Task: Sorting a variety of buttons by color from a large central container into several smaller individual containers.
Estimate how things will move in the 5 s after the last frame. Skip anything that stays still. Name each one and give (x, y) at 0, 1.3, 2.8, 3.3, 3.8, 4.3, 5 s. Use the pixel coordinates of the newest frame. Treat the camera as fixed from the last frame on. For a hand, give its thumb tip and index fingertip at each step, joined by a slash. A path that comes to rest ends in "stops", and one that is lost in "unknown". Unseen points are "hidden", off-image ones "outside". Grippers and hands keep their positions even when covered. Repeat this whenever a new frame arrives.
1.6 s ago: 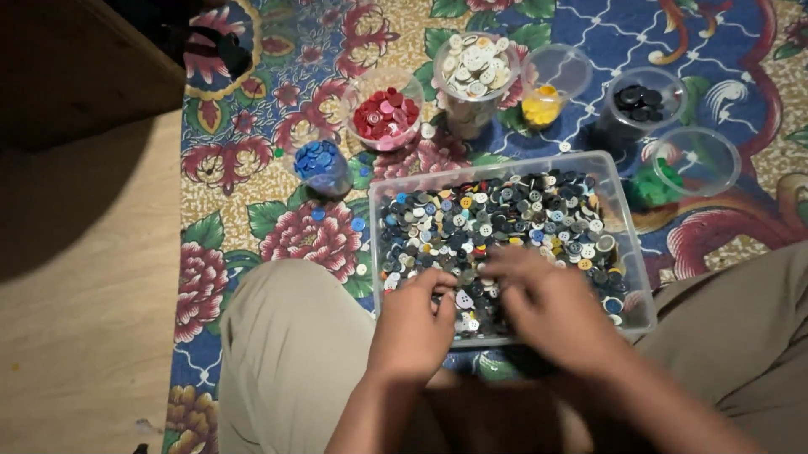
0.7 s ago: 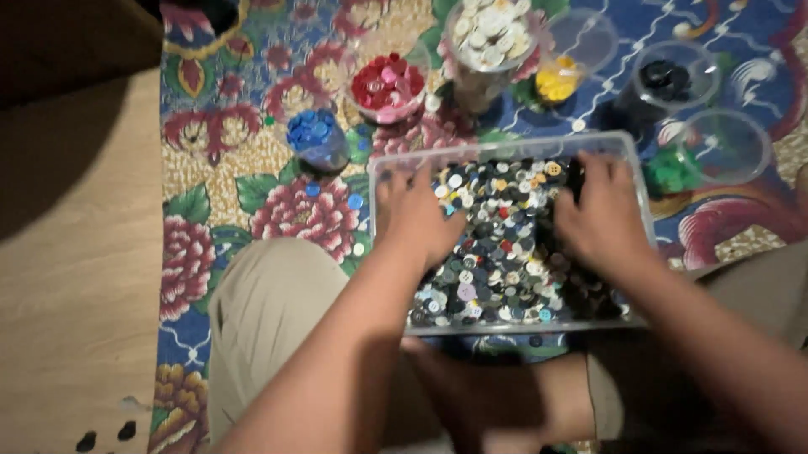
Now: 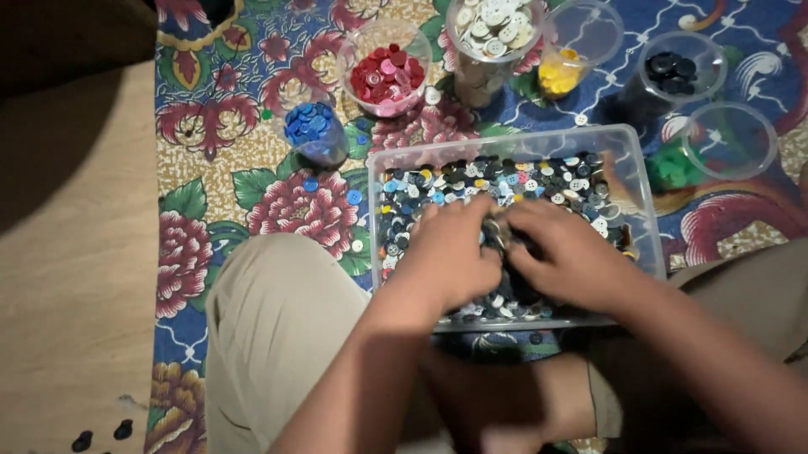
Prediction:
pink button: hidden hidden (485, 228) (505, 232) (548, 219) (506, 225) hidden
left hand: (487, 252)/(489, 210) (456, 278)/(470, 248) (472, 240)/(476, 240) (498, 244)/(500, 236) (542, 225)/(547, 222) (495, 226)/(494, 216) (444, 165)/(463, 171)
right hand: (515, 249)/(498, 233) (591, 218)/(562, 225) (540, 273)/(535, 258) (579, 236)/(569, 233) (565, 219)/(554, 187) (528, 241)/(512, 199) (571, 255)/(534, 224)

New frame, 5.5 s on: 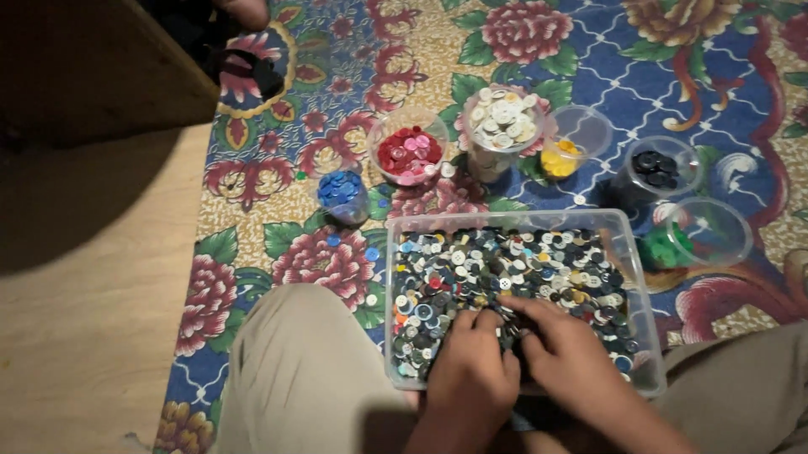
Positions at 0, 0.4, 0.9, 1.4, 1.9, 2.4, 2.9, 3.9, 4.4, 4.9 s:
red button: hidden hidden hidden hidden (526, 312) (517, 310) (507, 307) hidden hidden hidden
left hand: (506, 355)/(501, 317) (460, 373)/(483, 375) (468, 329)/(495, 299) (447, 306)/(447, 271) (485, 309)/(483, 298) (480, 299)/(484, 298) (492, 308)/(497, 304) (474, 293)/(482, 284) (426, 144)/(427, 148) (484, 255)/(480, 242)
right hand: (534, 343)/(503, 301) (600, 379)/(563, 392) (578, 321)/(531, 280) (576, 315)/(557, 303) (544, 320)/(545, 312) (558, 322)/(558, 310) (539, 300)/(501, 294) (490, 306)/(488, 263) (479, 234)/(486, 197) (574, 328)/(568, 295)

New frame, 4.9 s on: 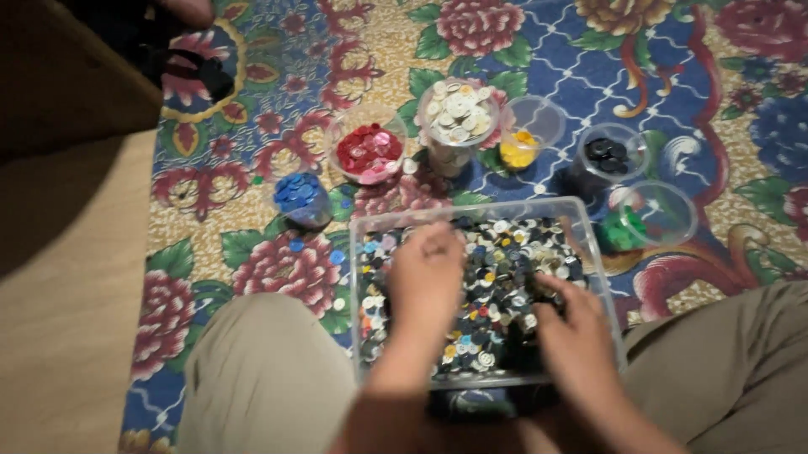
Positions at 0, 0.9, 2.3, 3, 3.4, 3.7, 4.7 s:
left hand: (456, 244)/(453, 231) (450, 340)/(450, 286) (472, 347)/(469, 346) (459, 345)/(457, 311) (452, 343)/(451, 311) (451, 330)/(452, 300) (464, 339)/(461, 344)
right hand: (545, 312)/(539, 280) (561, 369)/(531, 378) (531, 361)/(508, 350) (538, 251)/(541, 222) (534, 282)/(537, 269) (558, 267)/(553, 258) (524, 281)/(540, 287)

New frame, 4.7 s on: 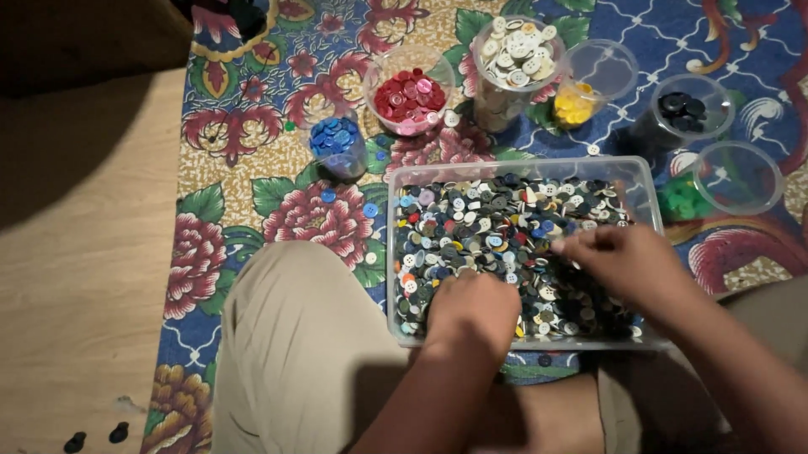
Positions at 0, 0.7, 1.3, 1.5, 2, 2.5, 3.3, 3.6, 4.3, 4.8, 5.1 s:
yellow button: hidden hidden (554, 279) (552, 272) (573, 276) (616, 78) hidden hidden hidden hidden hidden
left hand: (490, 307)/(486, 313) (477, 317)/(476, 323) (547, 287)/(549, 286) (545, 280)/(548, 274) (558, 287)/(559, 260) (537, 267)/(519, 219) (484, 293)/(448, 217) (498, 241)/(457, 194) (447, 295)/(472, 302) (432, 277)/(451, 273) (430, 257)/(433, 241)
right hand: (559, 250)/(574, 257) (539, 338)/(543, 336) (567, 278)/(545, 283) (565, 275)/(539, 278) (588, 254)/(555, 254) (703, 51)/(647, 78) (535, 272)/(515, 246) (565, 264)/(557, 220) (613, 313)/(570, 324) (561, 308)/(513, 304) (560, 311)/(517, 307)

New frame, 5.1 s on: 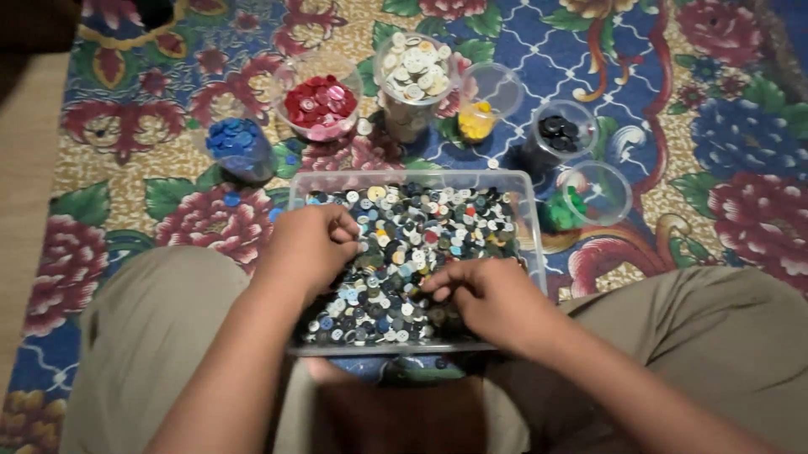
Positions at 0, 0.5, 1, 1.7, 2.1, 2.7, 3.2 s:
yellow button: hidden (342, 215) (350, 218) (337, 235) (310, 223) stops
small yellow button: hidden hidden hidden (394, 244) (418, 262) hidden hidden
left hand: (349, 251)/(353, 235) (338, 259)/(338, 233) (341, 219)/(348, 224) (323, 251)/(331, 240) (319, 258)/(320, 247) (328, 292)/(330, 287) (363, 297)/(363, 285)
right hand: (463, 297)/(427, 295) (439, 269)/(419, 270) (387, 246)/(380, 237) (403, 243)/(394, 229) (428, 242)/(406, 242) (421, 322)/(415, 311) (431, 317)/(425, 312)

